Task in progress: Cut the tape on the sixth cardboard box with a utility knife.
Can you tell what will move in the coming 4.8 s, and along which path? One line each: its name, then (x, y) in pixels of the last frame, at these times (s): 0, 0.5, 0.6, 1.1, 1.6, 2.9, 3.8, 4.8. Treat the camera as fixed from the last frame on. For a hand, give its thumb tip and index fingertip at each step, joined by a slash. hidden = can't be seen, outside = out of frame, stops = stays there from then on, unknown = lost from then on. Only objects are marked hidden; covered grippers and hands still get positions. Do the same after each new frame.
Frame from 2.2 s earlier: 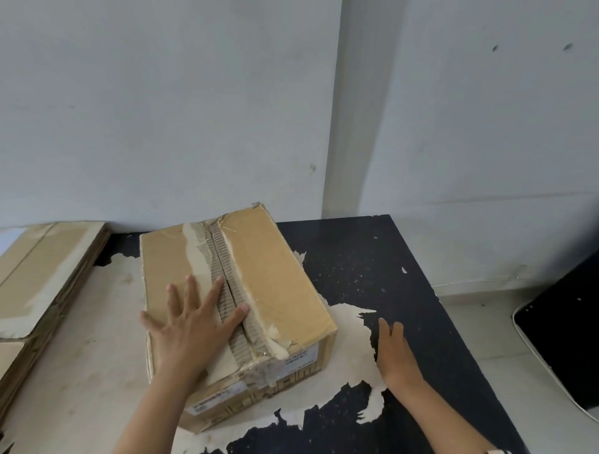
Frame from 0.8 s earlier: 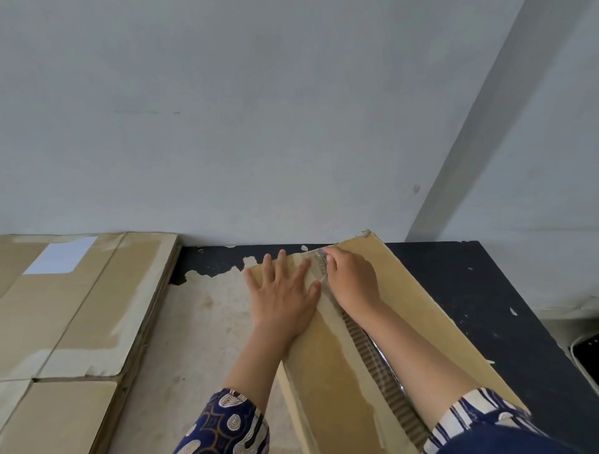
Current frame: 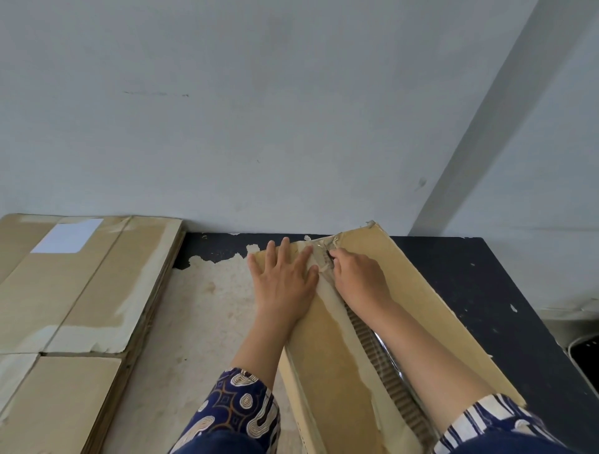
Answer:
brown cardboard box: (374, 342) (374, 340) (374, 342) (372, 352) (367, 350) (369, 356) (372, 342) (329, 327)
yellow utility knife: (332, 256) (343, 278) (349, 287) (366, 313) (402, 365) (455, 447) (451, 321) (443, 252)
left hand: (314, 262)/(309, 240) (315, 261)/(309, 239) (316, 262)/(309, 240) (333, 296)/(329, 268) (332, 296)/(329, 270) (342, 309)/(335, 288) (414, 365)/(392, 363) (427, 329)/(416, 330)
right hand: (338, 254)/(331, 246) (346, 272)/(341, 270) (352, 281)/(346, 280) (369, 305)/(359, 297) (404, 356)/(388, 334) (465, 445)/(438, 407) (454, 320)/(435, 298) (445, 255)/(440, 243)

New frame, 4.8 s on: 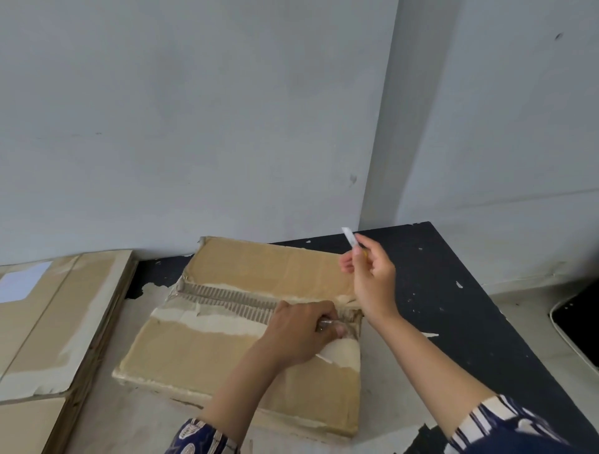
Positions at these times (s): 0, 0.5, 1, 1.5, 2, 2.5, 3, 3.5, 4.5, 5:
brown cardboard box: (251, 332) (250, 332) (248, 328) (247, 325) stops
yellow utility knife: (355, 243) (373, 304) (371, 325) (367, 322) (367, 330) (380, 326) (372, 307) (368, 305) (361, 311) (352, 310)
left hand: (345, 319)/(336, 322) (358, 317)/(348, 322) (347, 302)/(349, 310) (346, 300)/(348, 308) (347, 294)/(349, 303) (338, 312)/(317, 255) (345, 304)/(320, 253) (339, 307)/(321, 257) (341, 295)/(320, 277) (337, 279)/(323, 273)
right hand: (357, 246)/(351, 236) (375, 306)/(367, 293) (377, 327)/(363, 309) (374, 324)/(357, 310) (370, 329)/(354, 322) (380, 313)/(371, 299) (378, 305)/(369, 291) (376, 305)/(364, 293) (371, 308)/(357, 297) (363, 306)/(348, 303)

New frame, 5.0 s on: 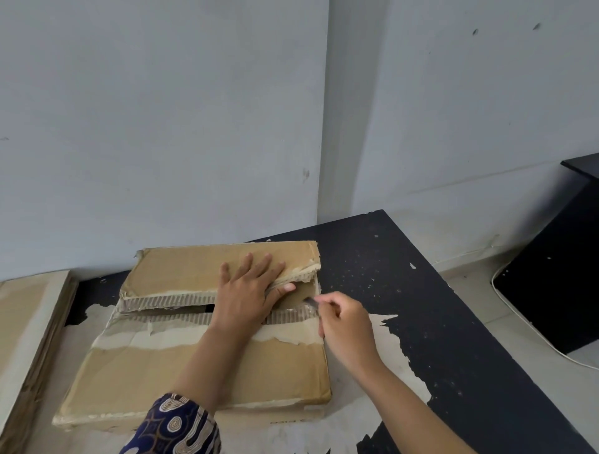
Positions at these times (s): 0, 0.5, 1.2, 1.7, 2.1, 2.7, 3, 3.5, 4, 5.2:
brown cardboard box: (203, 332) (208, 353) (232, 360) (236, 366) (219, 382) (216, 383) (217, 384) (216, 384) (216, 381) (212, 376)
yellow utility knife: (314, 304) (309, 252) (326, 299) (350, 280) (327, 286) (319, 298) (319, 300) (321, 307) (325, 297) (316, 293)
left hand: (295, 276)/(283, 271) (280, 308)/(276, 303) (217, 280)/(188, 283) (261, 289)/(256, 271) (270, 317)/(286, 302) (302, 303)/(297, 301) (302, 301)/(300, 302) (303, 306)/(303, 304) (299, 317)/(271, 276) (284, 289)/(245, 295)
right hand: (323, 299)/(309, 297) (316, 252)/(306, 247) (338, 304)/(324, 291) (365, 288)/(352, 281) (342, 292)/(329, 285) (334, 299)/(319, 296) (334, 299)/(318, 297) (336, 307)/(319, 307) (339, 298)/(327, 296) (327, 289)/(311, 286)

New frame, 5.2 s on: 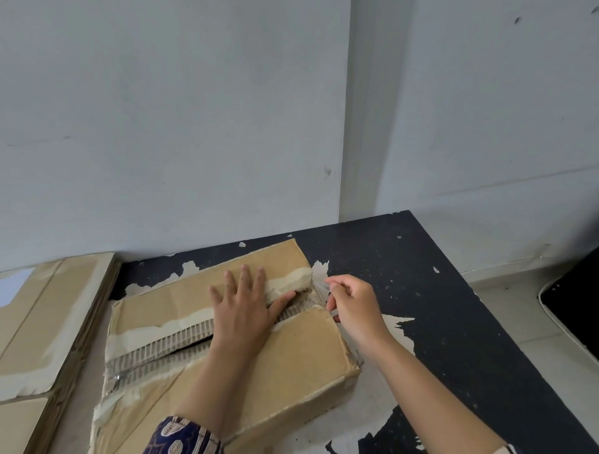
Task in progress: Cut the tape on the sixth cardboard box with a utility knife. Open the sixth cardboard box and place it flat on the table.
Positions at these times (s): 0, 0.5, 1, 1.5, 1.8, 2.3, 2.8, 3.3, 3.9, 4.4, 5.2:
brown cardboard box: (222, 354) (221, 356) (216, 366) (220, 374) (224, 375) (222, 331) (231, 307) (247, 318) (236, 315) (230, 336) (224, 341)
yellow utility knife: (329, 289) (338, 299) (393, 341) (441, 378) stops
left hand: (291, 279)/(259, 284) (290, 281)/(262, 285) (290, 354)/(270, 354) (262, 367)/(234, 320) (273, 376)/(247, 338) (233, 331)/(220, 301) (100, 359)/(152, 317) (188, 336)/(151, 296) (175, 297)/(178, 262) (143, 229)/(127, 198) (122, 326)/(78, 308)
right hand: (336, 283)/(320, 280) (344, 292)/(331, 287) (429, 353)/(429, 333) (379, 324)/(376, 304) (286, 311)/(278, 285) (299, 212)/(299, 200) (320, 231)/(334, 201) (314, 263)/(338, 242) (255, 276)/(272, 270) (276, 395)/(287, 334) (235, 388)/(256, 327)

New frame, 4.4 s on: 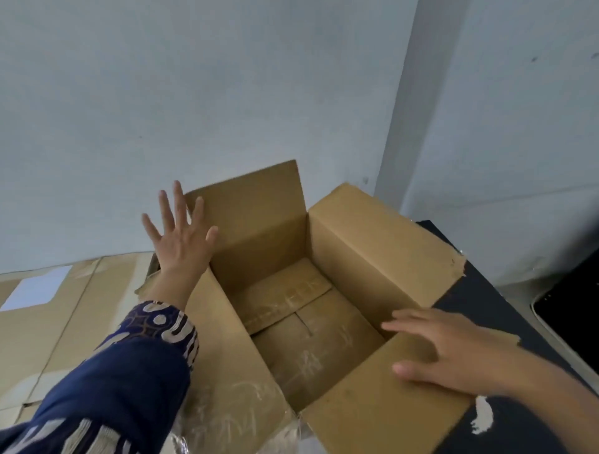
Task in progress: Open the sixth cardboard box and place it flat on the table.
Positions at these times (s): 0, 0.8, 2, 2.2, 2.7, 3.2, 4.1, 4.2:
brown cardboard box: (314, 323) (305, 329) (344, 305) (365, 306) (340, 303) (319, 327) (330, 315) (322, 312)
left hand: (212, 225)/(198, 195) (198, 316)/(151, 299) (249, 251)/(238, 234) (295, 278)/(260, 294) (233, 226)/(223, 213) (297, 220)/(295, 231) (310, 323)/(263, 253) (286, 296)/(266, 249)
right hand: (385, 368)/(371, 319) (345, 363)/(332, 316) (370, 221)/(342, 209) (390, 227)/(371, 234) (401, 198)/(360, 222) (304, 212)/(317, 205) (341, 195)/(342, 183) (357, 254)/(358, 218)

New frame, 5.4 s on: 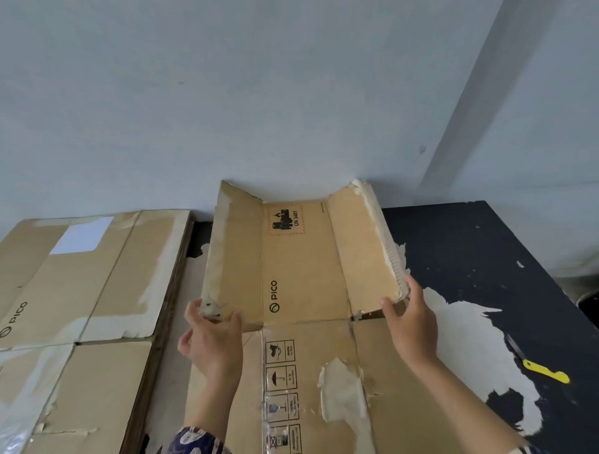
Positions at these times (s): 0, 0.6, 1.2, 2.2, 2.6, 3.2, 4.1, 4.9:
brown cardboard box: (307, 318) (307, 327) (311, 340) (97, 365) outside outside outside (7, 389)
left hand: (238, 310)/(200, 300) (244, 327)/(217, 307) (250, 349)/(206, 327) (29, 320)/outside outside outside (4, 363)/outside (231, 345)/(204, 323)
right hand: (384, 296)/(405, 273) (370, 321)/(397, 295) (375, 344)/(404, 320) (258, 309)/(286, 265) (140, 326)/(171, 284) (116, 339)/(166, 299) (54, 372)/(114, 318) (299, 332)/(309, 290)

